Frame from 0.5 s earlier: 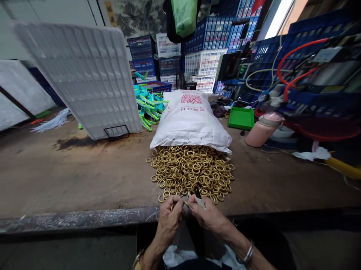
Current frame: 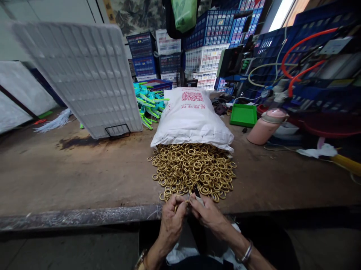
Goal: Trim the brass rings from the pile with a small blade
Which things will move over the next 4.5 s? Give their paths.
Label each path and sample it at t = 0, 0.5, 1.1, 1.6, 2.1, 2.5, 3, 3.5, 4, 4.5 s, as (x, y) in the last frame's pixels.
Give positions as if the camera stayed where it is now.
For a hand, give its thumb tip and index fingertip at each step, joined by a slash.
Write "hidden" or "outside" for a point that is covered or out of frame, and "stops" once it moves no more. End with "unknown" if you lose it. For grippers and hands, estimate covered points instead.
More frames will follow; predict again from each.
small blade with white-wrapped handle: (199, 198) (199, 198) (201, 197) (193, 208) (193, 208) (195, 208) (183, 205) (190, 204) (194, 202) (193, 203)
handful of brass rings: hidden hidden hidden hidden hidden (165, 223) (147, 218) (169, 226) (170, 216) hidden
brass ring: (187, 201) (189, 203) (188, 204) (185, 206) (184, 206) (168, 205) hidden hidden hidden hidden
left hand: (187, 201)/(185, 207) (187, 201)/(190, 214) (184, 202)/(185, 211) (183, 203)/(183, 211) (184, 204)/(182, 213) (168, 205)/(168, 212) (149, 204)/(152, 199) (171, 205)/(175, 209) (182, 208)/(182, 216) (182, 208)/(184, 216)
right hand: (190, 197)/(193, 207) (189, 199)/(192, 206) (191, 199)/(192, 206) (199, 214)/(191, 214) (199, 215)/(190, 213) (196, 210)/(194, 214) (189, 208)/(184, 207) (191, 206)/(188, 206) (187, 202)/(188, 209) (185, 202)/(187, 210)

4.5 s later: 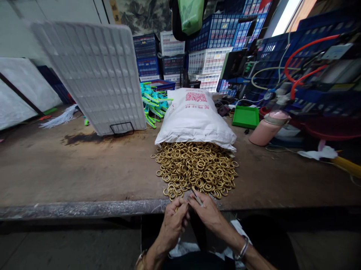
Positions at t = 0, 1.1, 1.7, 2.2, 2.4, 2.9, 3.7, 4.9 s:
small blade with white-wrapped handle: (197, 197) hidden (190, 200) (172, 201) (172, 200) (189, 191) (199, 197) (194, 198)
handful of brass rings: hidden hidden hidden (171, 248) (171, 245) (170, 228) hidden (191, 234)
brass ring: (187, 202) (184, 203) (186, 217) hidden hidden hidden hidden hidden
left hand: (187, 202)/(188, 209) (181, 201)/(182, 208) (182, 218)/(186, 228) (180, 228)/(181, 228) (177, 225)/(179, 232) (172, 205)/(173, 207) (189, 203)/(190, 211) (206, 234)/(203, 240)

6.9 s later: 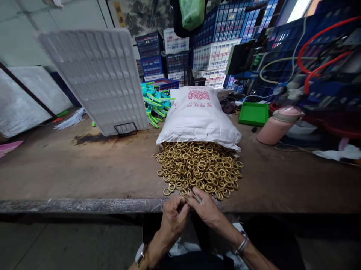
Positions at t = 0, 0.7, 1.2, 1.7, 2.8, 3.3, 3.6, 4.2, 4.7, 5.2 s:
small blade with white-wrapped handle: (196, 196) (204, 197) (200, 204) (197, 205) (186, 195) (197, 191) (197, 197) (198, 194) (190, 205) (189, 195)
handful of brass rings: hidden hidden hidden hidden (171, 216) hidden hidden hidden hidden (171, 227)
brass ring: (185, 200) (193, 202) (193, 201) (191, 202) hidden hidden hidden hidden hidden hidden
brass ring: hidden hidden hidden hidden hidden (188, 203) (187, 200) (187, 202) (182, 200) (177, 210)
left hand: (187, 204)/(188, 210) (196, 204)/(196, 211) (194, 202)/(194, 209) (193, 201)/(192, 209) (174, 201)/(176, 205) (186, 205)/(191, 202) (188, 203)/(191, 209) (184, 201)/(187, 210) (183, 200)/(183, 209) (174, 204)/(181, 216)
right hand: (187, 197)/(192, 202) (194, 197)/(197, 204) (202, 207)/(198, 208) (206, 213)/(197, 209) (193, 197)/(189, 197) (188, 199)/(190, 202) (189, 195)/(193, 208) (190, 194)/(192, 207) (197, 211)/(188, 208) (194, 199)/(192, 197)

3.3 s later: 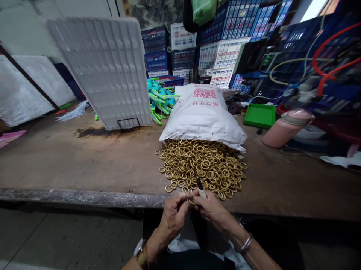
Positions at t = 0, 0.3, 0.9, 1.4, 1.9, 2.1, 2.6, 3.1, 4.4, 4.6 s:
small blade with white-wrapped handle: (201, 190) (201, 195) (201, 192) (192, 203) (191, 193) (185, 192) (191, 196) (196, 198) (193, 198) (183, 194)
handful of brass rings: hidden hidden hidden hidden (174, 224) (170, 217) hidden hidden hidden (171, 222)
brass ring: (191, 201) (190, 198) (190, 199) (185, 198) (180, 207) (174, 204) hidden hidden hidden hidden
brass ring: hidden hidden hidden hidden hidden hidden hidden (186, 203) (191, 209) (176, 203)
left hand: (189, 203)/(194, 200) (191, 201)/(194, 207) (188, 198)/(190, 208) (187, 197)/(186, 207) (178, 201)/(184, 213) (174, 199)/(177, 199) (178, 194)/(179, 194) (186, 199)/(186, 209) (187, 208)/(187, 219) (174, 201)/(178, 213)
right hand: (192, 197)/(193, 200) (193, 193)/(196, 206) (194, 192)/(195, 205) (199, 209)/(190, 205) (196, 197)/(194, 195) (192, 196)/(190, 191) (195, 199)/(190, 196) (189, 196)/(190, 205) (200, 204)/(194, 202) (193, 200)/(185, 193)

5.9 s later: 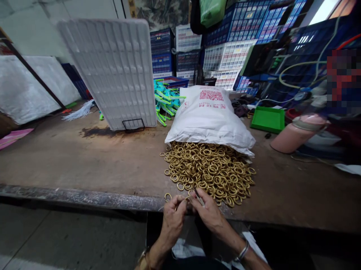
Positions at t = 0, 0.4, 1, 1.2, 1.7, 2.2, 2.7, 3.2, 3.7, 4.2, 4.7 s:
small blade with white-wrapped handle: (199, 197) (202, 199) (198, 207) (196, 201) (166, 198) (179, 201) (208, 207) (215, 207) (209, 213) (203, 210) (188, 198)
handful of brass rings: hidden hidden hidden hidden (145, 223) (162, 221) hidden hidden hidden hidden (171, 222)
brass ring: (188, 200) (192, 205) (191, 205) (192, 217) (148, 210) hidden hidden hidden hidden hidden hidden
brass ring: (168, 197) (168, 197) (168, 197) (168, 197) (181, 202) (196, 207) (212, 213) (226, 207) (219, 202) (223, 208) (184, 203)
brass ring: (180, 186) (180, 186) (180, 186) (180, 186) (180, 186) (180, 186) (180, 186) (180, 186) (180, 186) (180, 186) (186, 192)
left hand: (189, 199)/(189, 207) (193, 203)/(194, 212) (194, 204)/(192, 213) (189, 214)/(187, 222) (148, 206)/(150, 204) (166, 202)/(167, 206) (197, 212)/(198, 222) (206, 211)/(204, 220) (200, 207)/(198, 216) (202, 218)/(199, 226) (174, 206)/(176, 206)
right hand: (191, 196)/(193, 202) (195, 199)/(198, 206) (205, 214)/(196, 208) (204, 210)/(196, 203) (173, 202)/(171, 193) (186, 205)/(180, 201) (201, 206)/(202, 217) (206, 206)/(209, 218) (211, 215)/(206, 218) (212, 217)/(205, 215) (198, 202)/(192, 198)

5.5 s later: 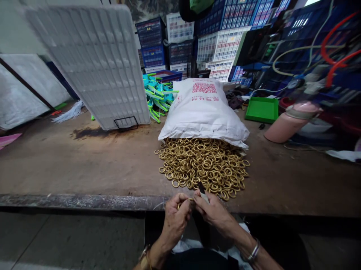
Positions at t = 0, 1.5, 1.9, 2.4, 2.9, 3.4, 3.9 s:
small blade with white-wrapped handle: (202, 193) (197, 192) (193, 187) (205, 186) (207, 184) (205, 187) (205, 192)
handful of brass rings: hidden (178, 224) (175, 219) (176, 198) hidden hidden hidden
brass ring: (191, 200) (184, 207) hidden hidden hidden hidden hidden
brass ring: hidden hidden hidden hidden (194, 185) (193, 190) (192, 196)
left hand: (191, 198)/(190, 204) (180, 202)/(183, 211) (177, 201)/(181, 204) (187, 192)/(187, 186) (194, 186)/(199, 187) (194, 191)/(197, 197) (194, 198)/(195, 204)
right hand: (194, 195)/(197, 202) (205, 197)/(198, 191) (203, 190)/(197, 187) (198, 183)/(200, 190) (196, 185)/(200, 191) (195, 186)/(200, 198) (195, 194)/(198, 198)

